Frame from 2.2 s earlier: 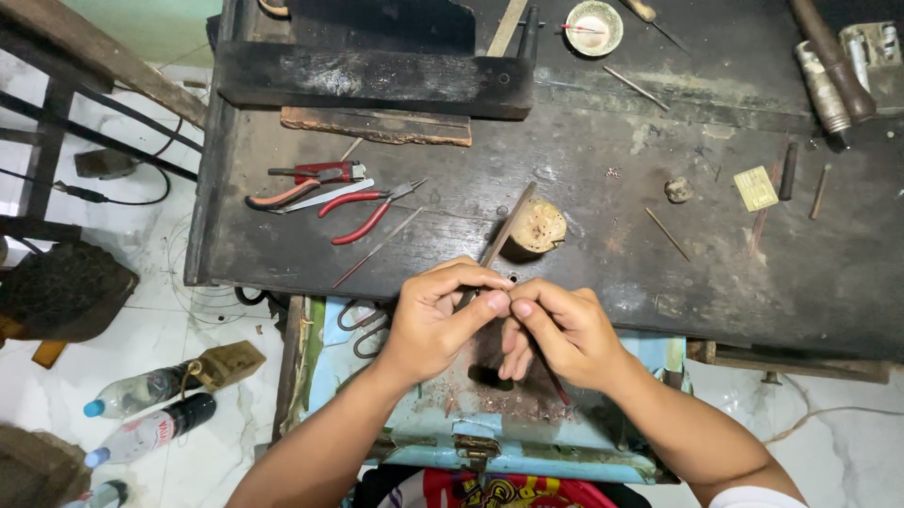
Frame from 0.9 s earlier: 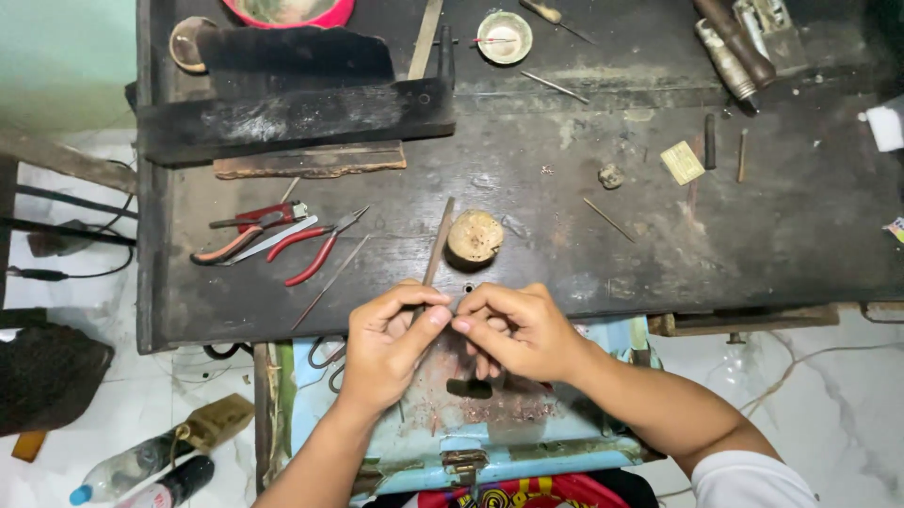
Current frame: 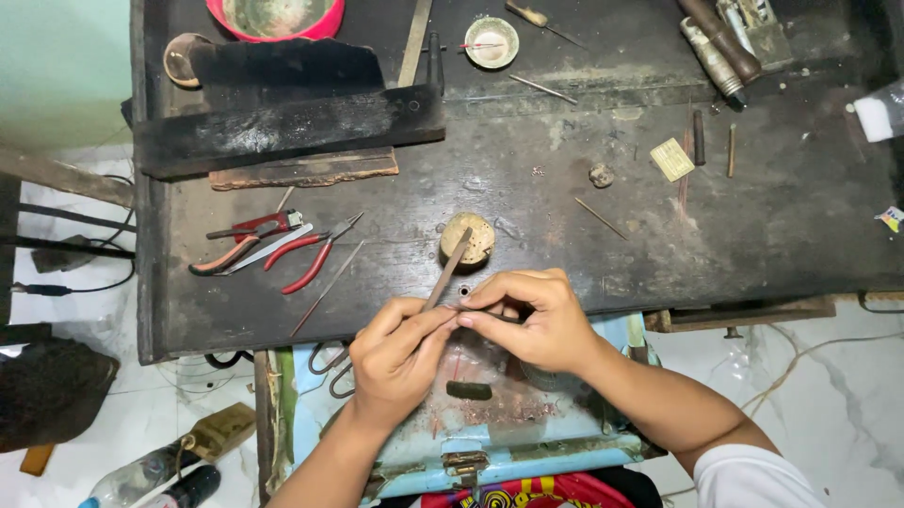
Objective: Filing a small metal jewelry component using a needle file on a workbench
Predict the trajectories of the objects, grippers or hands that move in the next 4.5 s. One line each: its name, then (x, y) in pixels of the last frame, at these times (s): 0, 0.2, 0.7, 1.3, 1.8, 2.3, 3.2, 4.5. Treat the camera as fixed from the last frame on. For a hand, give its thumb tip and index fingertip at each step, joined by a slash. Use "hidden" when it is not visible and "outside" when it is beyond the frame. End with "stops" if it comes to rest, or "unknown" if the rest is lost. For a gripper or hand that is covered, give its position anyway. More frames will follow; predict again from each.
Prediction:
flat metal file: (435, 295) (419, 293) (414, 292) (411, 294) (412, 290) (411, 292) (414, 296) (416, 273)
thin red-handled metal tool: (508, 319) (561, 262) (578, 174) (601, 221) (601, 233) (601, 234) (511, 320) (523, 302)
tiny metal jewelry piece: (458, 315) (507, 240) (536, 170) hidden hidden hidden hidden hidden
tiny metal jewelry piece: hidden hidden hidden hidden hidden (550, 225) (448, 313) (457, 284)
left hand: (451, 320)/(451, 310) (447, 317)/(442, 302) (440, 316)/(439, 304) (435, 317)/(436, 304) (436, 316)/(437, 302) (437, 310)/(442, 305) (438, 316)/(441, 312) (416, 302)/(423, 265)
right hand: (461, 320)/(467, 307) (511, 255)/(520, 253) (547, 166)/(553, 166) (565, 212)/(559, 200) (570, 232)/(560, 227) (566, 237)/(559, 224) (463, 314)/(451, 312) (472, 286)/(465, 282)

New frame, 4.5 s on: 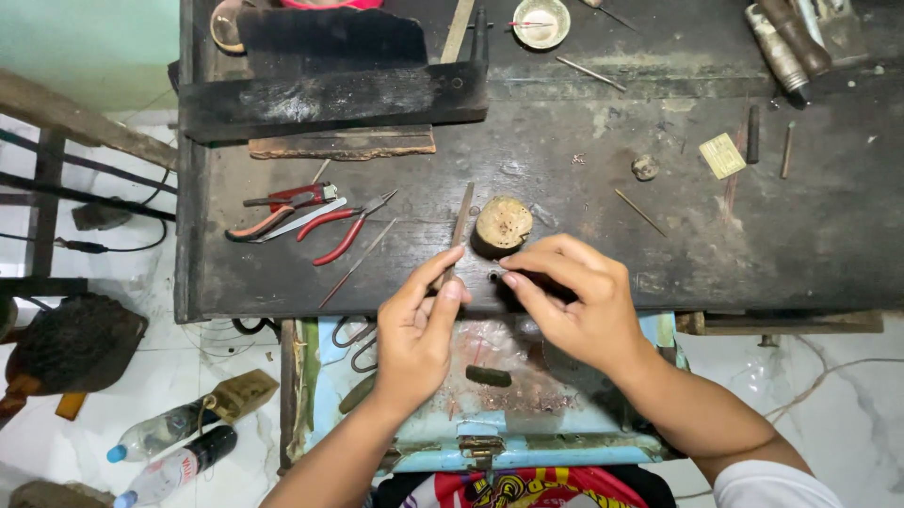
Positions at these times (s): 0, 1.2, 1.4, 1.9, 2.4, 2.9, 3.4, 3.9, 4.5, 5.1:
flat metal file: (453, 254) (464, 299) (464, 298) (478, 264) (480, 264) (479, 263) (479, 263) (473, 266) (471, 278) (475, 271)
thin red-handled metal tool: (562, 292) (566, 279) stops
tiny metal jewelry piece: (496, 268) (498, 249) stops
left hand: (452, 284)/(461, 247) (448, 319)/(463, 287) (449, 320)/(462, 286) (465, 282)/(483, 253) (466, 285)/(485, 256) (467, 269)/(485, 235) (467, 276)/(488, 245) (461, 285)/(479, 251) (455, 300)/(477, 272) (460, 286)/(484, 255)
right hand: (510, 272)/(503, 267) (510, 254)/(501, 245) stops

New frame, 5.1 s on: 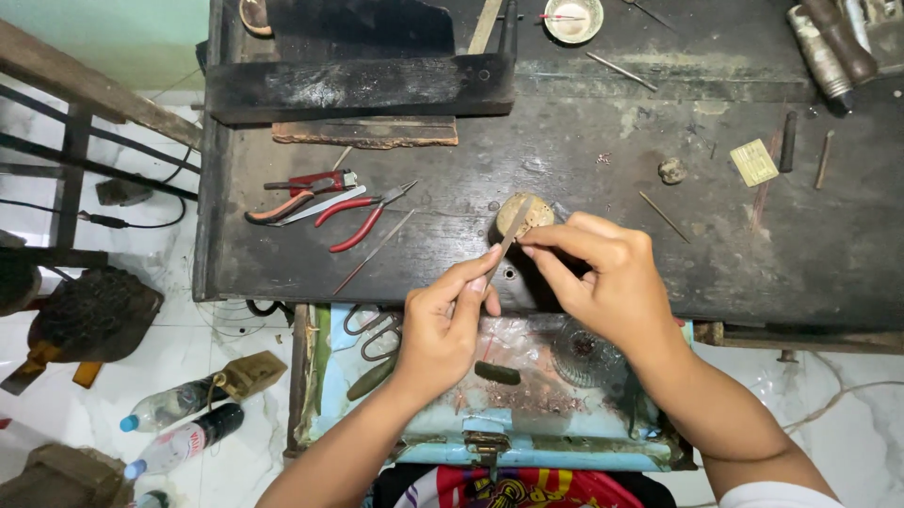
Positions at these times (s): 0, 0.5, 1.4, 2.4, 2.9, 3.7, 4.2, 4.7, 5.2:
flat metal file: (494, 267) (486, 227) (488, 242) (479, 283) (488, 272) (485, 284) (499, 250) (506, 233) (494, 235)
thin red-handled metal tool: (586, 277) (590, 285) (581, 315) (584, 281) (585, 283) (581, 286) (580, 287) (579, 288) (548, 332)
tiny metal jewelry piece: (518, 243) (523, 248) (524, 292) (523, 246) (522, 247) (523, 247) (520, 244) (525, 241) (521, 259)
left hand: (477, 280)/(504, 250) (495, 254)/(504, 214) (517, 290)/(521, 282) (464, 305)/(485, 271) (475, 285)/(498, 255) (471, 313)/(482, 282) (489, 271)/(511, 242) (498, 253)/(517, 225) (503, 269)/(511, 245)
right hand: (534, 247)/(519, 245) (533, 246)/(521, 245) (533, 300)/(531, 298) (536, 251)/(526, 250) (534, 253)/(525, 253) (537, 262)/(546, 269) (540, 260)/(540, 260) (539, 255)/(535, 270) (536, 280)/(520, 301)

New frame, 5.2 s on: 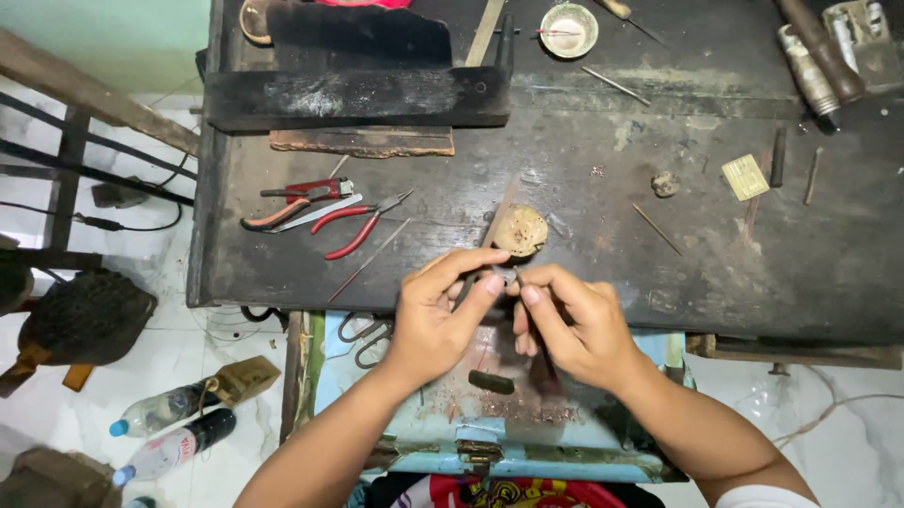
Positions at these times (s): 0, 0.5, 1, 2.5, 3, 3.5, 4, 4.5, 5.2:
flat metal file: (487, 246) (485, 258) (482, 258) (485, 283) (483, 288) (472, 269) (463, 265) (490, 286) (434, 246)
thin red-handled metal tool: (540, 343) (524, 362) (522, 363) (555, 329) (551, 330) (552, 325) (556, 318) (563, 326) (640, 191)
tiny metal jewelry piece: (514, 270) (506, 303) (503, 303) (507, 278) (501, 290) (494, 312) (496, 305) (508, 322) (598, 170)
left hand: (496, 279)/(504, 255) (500, 307)/(505, 292) (503, 307)/(504, 290) (466, 297)/(494, 269) (464, 300)/(494, 277) (485, 313)/(494, 291) (484, 300)/(492, 300) (497, 324)/(510, 321) (455, 285)/(453, 249)
right hand: (528, 291)/(512, 311) (516, 317)/(499, 338) (510, 320)/(496, 334) (522, 290)/(518, 296) (514, 301)/(510, 303) (507, 311)/(503, 312) (507, 309)/(507, 304) (508, 330)/(532, 327) (610, 175)/(624, 187)

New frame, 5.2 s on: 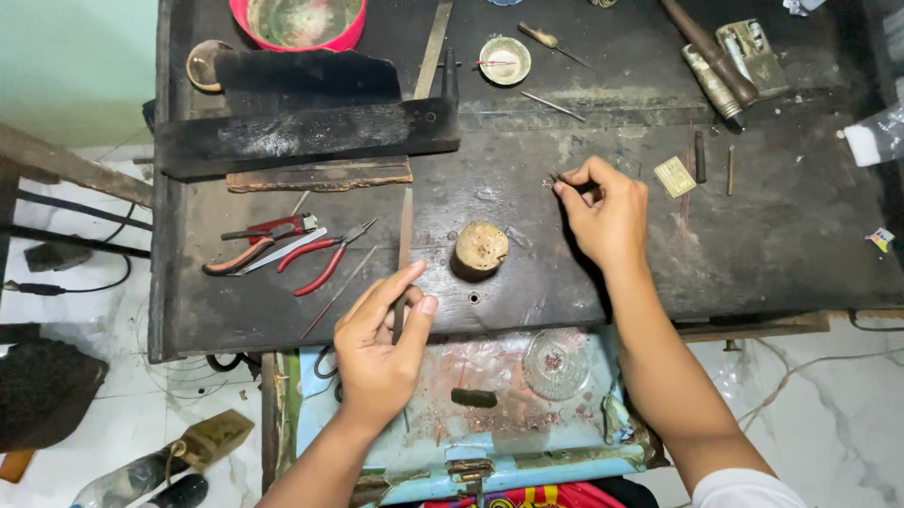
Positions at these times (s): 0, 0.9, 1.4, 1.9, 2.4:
thin red-handled metal tool: (588, 196) (615, 246) (617, 247) (625, 248) (571, 318)
left hand: (428, 300)/(423, 266) (429, 301)/(420, 267) (434, 302)/(426, 269) (435, 305)/(437, 283) (433, 299)/(423, 285)
right hand: (559, 184)/(573, 194) (575, 229)/(565, 219) (572, 231)/(564, 222) (584, 224)/(575, 222) (517, 300)/(512, 295)

